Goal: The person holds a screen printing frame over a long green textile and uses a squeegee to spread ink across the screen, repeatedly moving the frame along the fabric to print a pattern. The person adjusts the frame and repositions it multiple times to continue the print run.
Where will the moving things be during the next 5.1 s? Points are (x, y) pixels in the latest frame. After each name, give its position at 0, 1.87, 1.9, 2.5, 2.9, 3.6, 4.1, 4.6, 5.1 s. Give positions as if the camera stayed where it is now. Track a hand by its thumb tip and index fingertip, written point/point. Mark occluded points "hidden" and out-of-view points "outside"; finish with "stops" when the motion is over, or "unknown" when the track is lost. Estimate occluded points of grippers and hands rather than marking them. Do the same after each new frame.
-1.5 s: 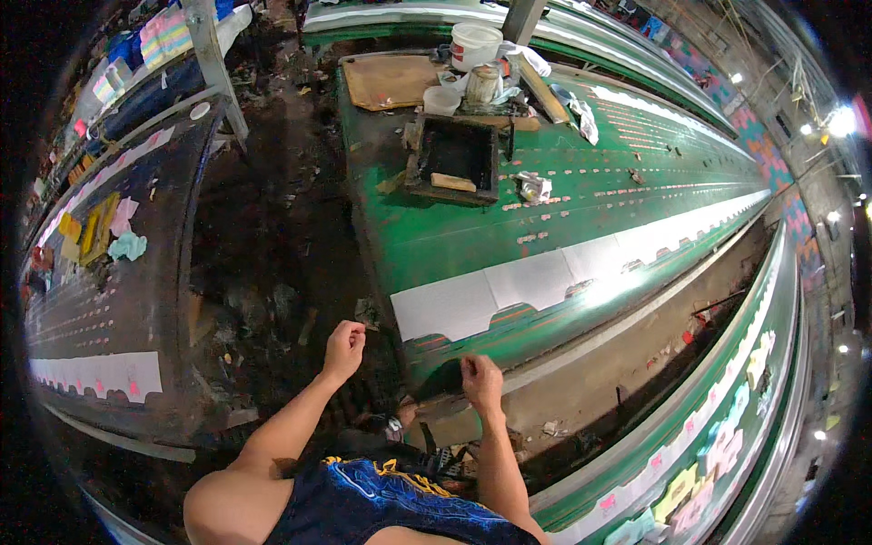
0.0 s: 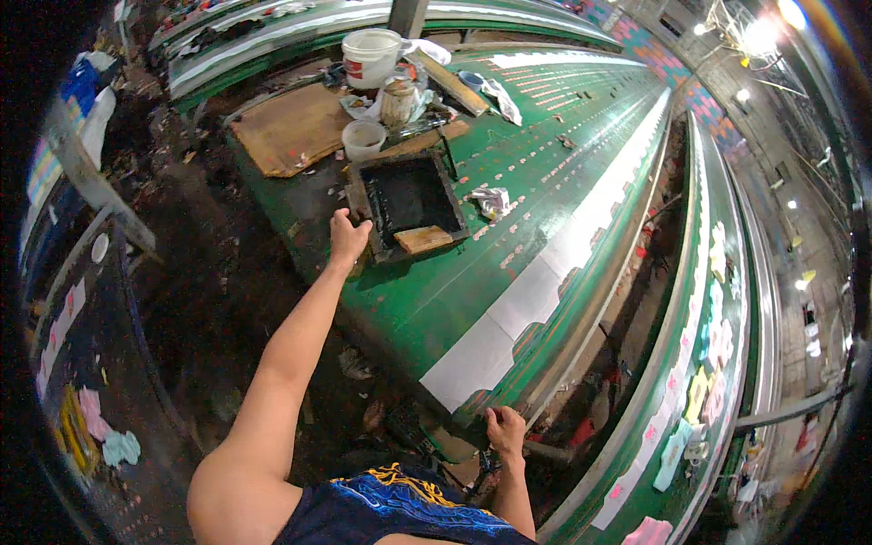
dark wooden screen printing frame: (409, 204) (578, 481) (579, 481) (576, 417) (549, 386) (498, 463) (518, 438) (500, 361) (491, 335)
small wooden squeegee: (422, 240) (537, 514) (538, 513) (552, 459) (536, 429) (501, 475) (515, 451) (505, 391) (489, 368)
left hand: (367, 223)/(343, 211) (537, 453)/(533, 424) (538, 454)/(534, 427) (521, 411)/(509, 365) (481, 399)/(459, 368) (433, 497)/(391, 492) (453, 477)/(414, 475) (446, 391)/(414, 377) (424, 362)/(388, 343)
right hand: (487, 412)/(493, 413) (564, 521)/(567, 512) (564, 522)/(568, 512) (583, 450)/(585, 436) (567, 400)/(562, 385) (517, 423)/(501, 408) (527, 399)/(513, 384) (526, 349)/(516, 336) (519, 325)/(508, 312)

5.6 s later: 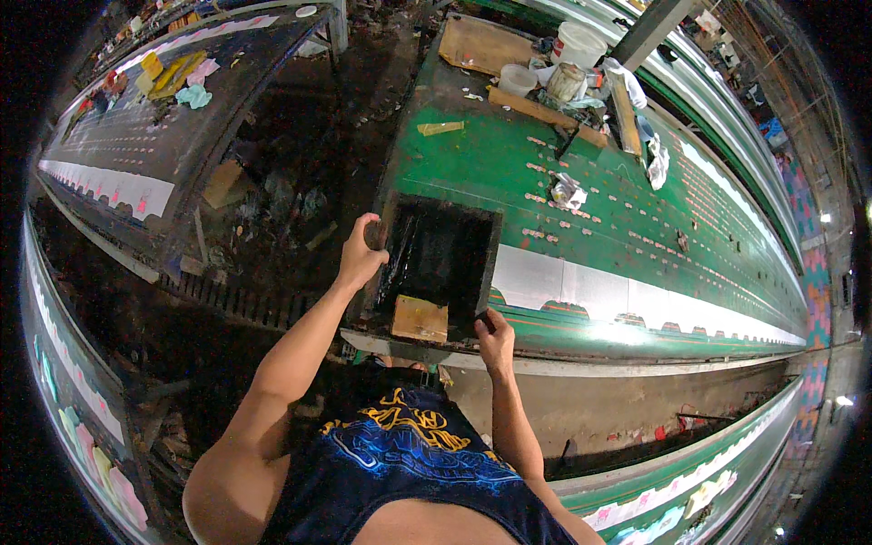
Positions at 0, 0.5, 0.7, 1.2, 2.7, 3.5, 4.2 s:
small wooden squeegee: (421, 319) (417, 323) (417, 323) (416, 309) (431, 293) (437, 262) (428, 321)
right hand: (478, 321)/(484, 307) (474, 327)/(481, 312) (473, 326)/(482, 312) (419, 326)/(420, 310) (441, 315)/(436, 290) (450, 279)/(442, 258) (470, 312)/(484, 298)

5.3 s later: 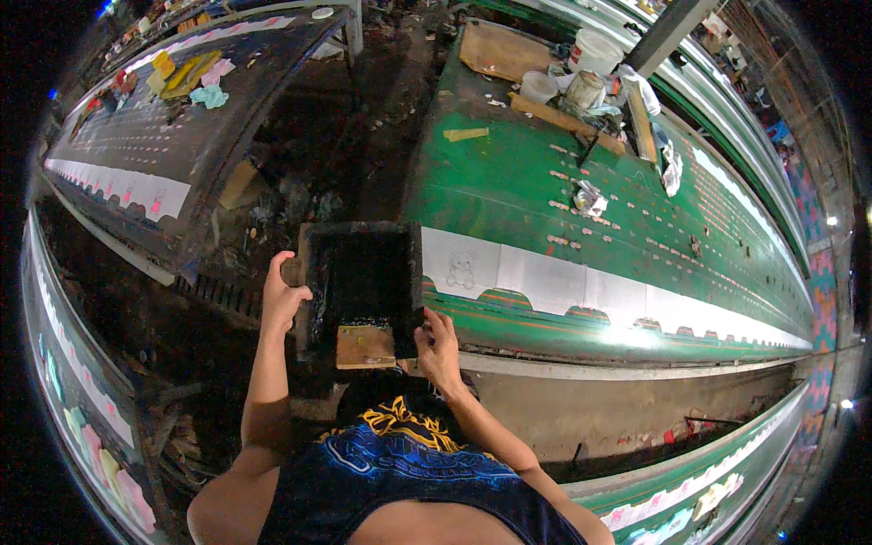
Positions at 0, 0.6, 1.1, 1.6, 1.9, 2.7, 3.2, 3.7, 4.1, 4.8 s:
dark wooden screen printing frame: (360, 292) (507, 279) (572, 248) (545, 289) (539, 296) (538, 295) (539, 297) (542, 297) (540, 298) (625, 276)
small wooden squeegee: (365, 347) (498, 332) (564, 298) (534, 338) (530, 345) (533, 329) (545, 264) (534, 343) (534, 344) (617, 320)
left hand: (308, 294)/(295, 255) (456, 272)/(448, 230) (530, 239)/(520, 196) (502, 283)/(495, 246) (499, 290)/(490, 254) (498, 290)/(489, 254) (500, 293)/(490, 256) (504, 293)/(494, 257) (499, 292)/(491, 256) (594, 270)/(587, 234)
right hand: (421, 330)/(426, 309) (551, 324)/(556, 308) (606, 293)/(610, 277) (578, 330)/(581, 315) (574, 337)/(579, 321) (548, 345)/(548, 327) (560, 277)/(561, 266) (547, 356)/(546, 335) (576, 332)/(581, 325) (651, 312)/(649, 303)

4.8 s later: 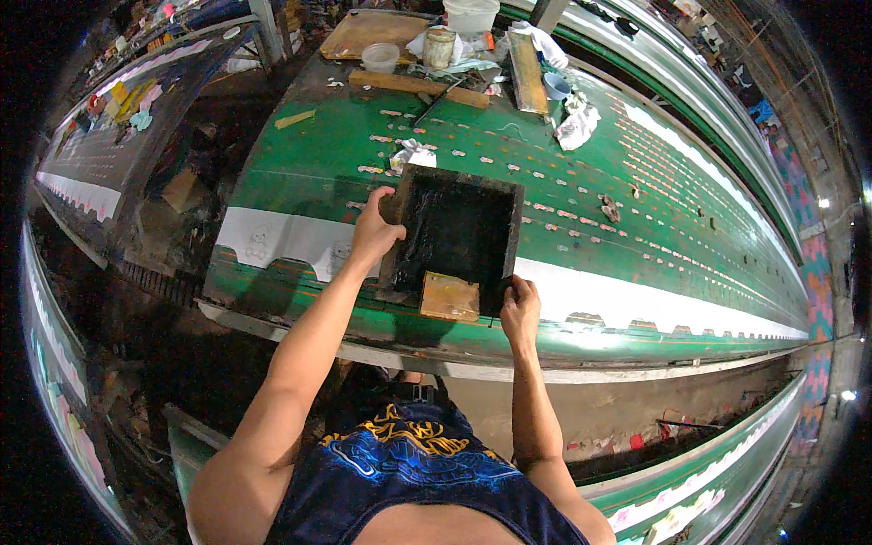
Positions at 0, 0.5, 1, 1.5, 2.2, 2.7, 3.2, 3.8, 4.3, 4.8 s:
dark wooden screen printing frame: (455, 240) (457, 250) (452, 285) (449, 286) (449, 289) (449, 290) (467, 283) (562, 258) (543, 298) (542, 302)
small wooden squeegee: (450, 297) (455, 303) (446, 339) (445, 338) (459, 254) (449, 341) (464, 337) (557, 309) (539, 348) (540, 350)
left hand: (401, 233)/(391, 192) (403, 241)/(394, 199) (401, 280)/(388, 241) (399, 279)/(392, 241) (401, 283)/(394, 245) (402, 285)/(395, 247) (416, 274)/(407, 236) (516, 250)/(506, 209) (497, 297)/(491, 260) (499, 298)/(489, 261)
right hand: (510, 289)/(510, 277) (511, 295)/(512, 283) (500, 331)/(504, 318) (454, 356)/(454, 332) (471, 267)/(466, 254) (458, 357)/(455, 334) (513, 327)/(518, 319) (603, 302)/(601, 289) (582, 339)/(581, 328) (580, 342)/(584, 329)

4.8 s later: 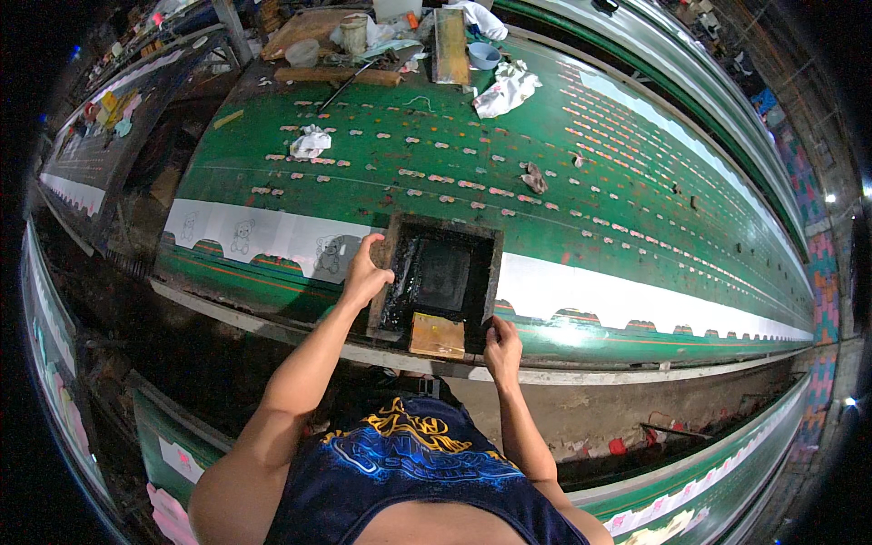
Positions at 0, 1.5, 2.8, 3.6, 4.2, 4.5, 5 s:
dark wooden screen printing frame: (439, 283) (439, 284) (527, 301) (526, 297) (524, 299) (526, 300) (538, 297)
small wooden squeegee: (437, 337) (436, 336) (518, 352) (529, 334) (532, 290) (525, 348) (530, 345)
left hand: (389, 277)/(381, 238) (391, 277)/(382, 240) (478, 293)/(473, 254) (483, 293)/(476, 256) (482, 293)/(474, 256) (484, 293)/(475, 256) (497, 289)/(490, 250)
right hand: (488, 332)/(495, 317) (445, 355)/(449, 330) (570, 345)/(569, 331) (544, 353)/(542, 337) (547, 304)/(543, 295) (535, 363)/(535, 342) (577, 333)/(579, 326)

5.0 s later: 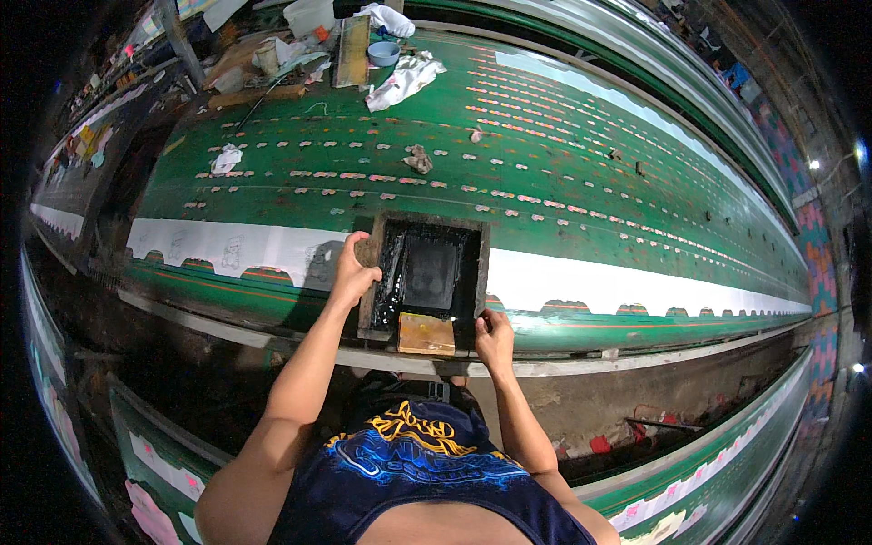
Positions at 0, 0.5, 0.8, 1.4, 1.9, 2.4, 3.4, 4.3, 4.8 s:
dark wooden screen printing frame: (426, 281) (520, 244) (523, 269) (515, 291) (511, 291) (511, 293) (553, 276) (591, 297) (586, 299)
small wooden squeegee: (426, 334) (520, 301) (522, 322) (513, 342) (512, 328) (517, 273) (547, 325) (585, 343) (584, 343)
left hand: (380, 274)/(369, 236) (470, 242)/(456, 203) (478, 265)/(465, 224) (469, 288)/(457, 250) (469, 289)/(459, 253) (470, 291)/(459, 255) (508, 271)/(499, 231) (558, 297)/(550, 262) (554, 297)/(543, 264)
right hand: (481, 319)/(486, 311) (574, 287)/(571, 275) (570, 308)/(568, 295) (559, 329)/(561, 315) (533, 349)/(530, 329) (534, 285)/(531, 276) (593, 312)/(593, 300) (621, 328)/(619, 318) (610, 355)/(613, 331)

